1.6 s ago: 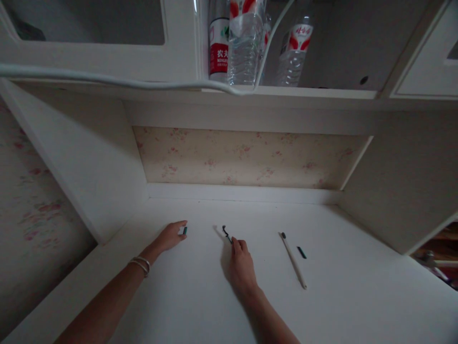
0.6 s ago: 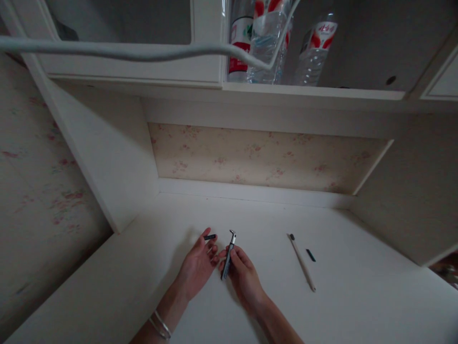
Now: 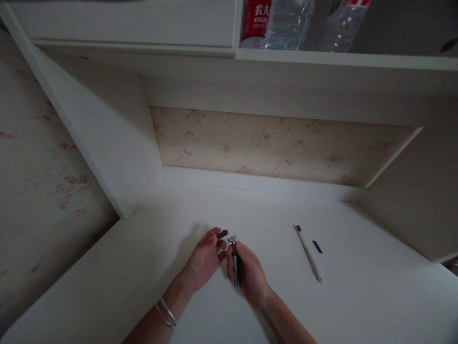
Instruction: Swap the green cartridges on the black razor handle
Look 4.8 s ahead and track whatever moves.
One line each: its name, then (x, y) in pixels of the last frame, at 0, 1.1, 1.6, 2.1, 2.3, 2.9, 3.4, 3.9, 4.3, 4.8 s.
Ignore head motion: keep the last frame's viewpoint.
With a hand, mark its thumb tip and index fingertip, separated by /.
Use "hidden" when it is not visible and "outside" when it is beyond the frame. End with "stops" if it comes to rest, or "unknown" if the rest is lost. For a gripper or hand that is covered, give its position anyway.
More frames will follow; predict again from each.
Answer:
black razor handle: (235, 263) (236, 263) (236, 263) (237, 263) (238, 263) (236, 265) (236, 263) (237, 265) (239, 270) (242, 277)
green razor cartridge: (222, 234) (227, 240) (227, 240) (226, 239) (224, 239) (226, 238) (226, 240) (225, 242) (224, 249) (224, 252)
left hand: (216, 236)/(219, 229) (222, 246)/(225, 234) (222, 247)/(227, 234) (221, 245)/(226, 233) (221, 245)/(225, 231) (222, 247)/(225, 232) (222, 248)/(226, 232) (221, 251)/(226, 235) (222, 256)/(229, 245) (222, 262)/(230, 254)
right hand: (238, 240)/(229, 254) (234, 248)/(233, 266) (235, 248)/(233, 266) (235, 247)/(233, 264) (237, 246)/(234, 261) (235, 247)/(233, 262) (234, 248)/(233, 264) (234, 248)/(234, 267) (234, 250)/(227, 264) (233, 254)/(226, 269)

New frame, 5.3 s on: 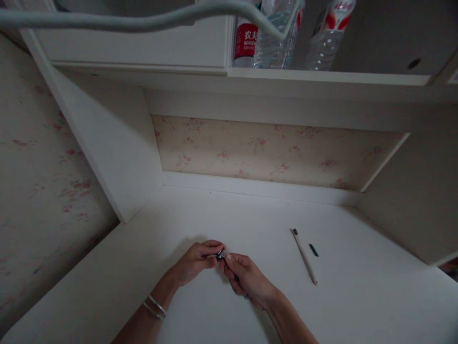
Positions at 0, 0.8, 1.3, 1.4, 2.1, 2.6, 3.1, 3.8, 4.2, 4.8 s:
left hand: (218, 261)/(225, 252) (220, 254)/(225, 241) (221, 253)/(225, 240) (220, 253)/(225, 240) (218, 251)/(224, 241) (219, 251)/(224, 245) (218, 255)/(224, 247) (218, 252)/(223, 247) (220, 256)/(225, 253) (219, 252)/(223, 244)

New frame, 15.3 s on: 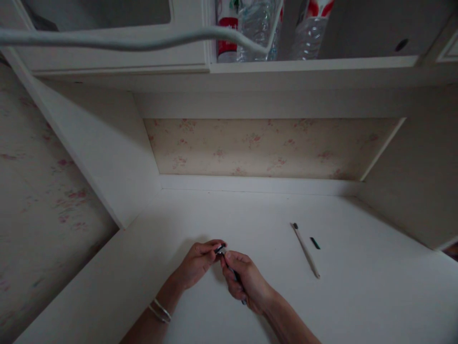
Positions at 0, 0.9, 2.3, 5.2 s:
black razor handle: (235, 274) (229, 271) (254, 249) (300, 245)
green razor cartridge: (220, 248) (218, 251) (244, 228) (289, 226)
left hand: (215, 255)/(220, 247) (217, 256)/(221, 254) (219, 242)/(221, 237) unknown
right hand: (227, 252)/(225, 267) (222, 253)/(224, 269) (250, 236)/(247, 240) (315, 255)/(312, 252)

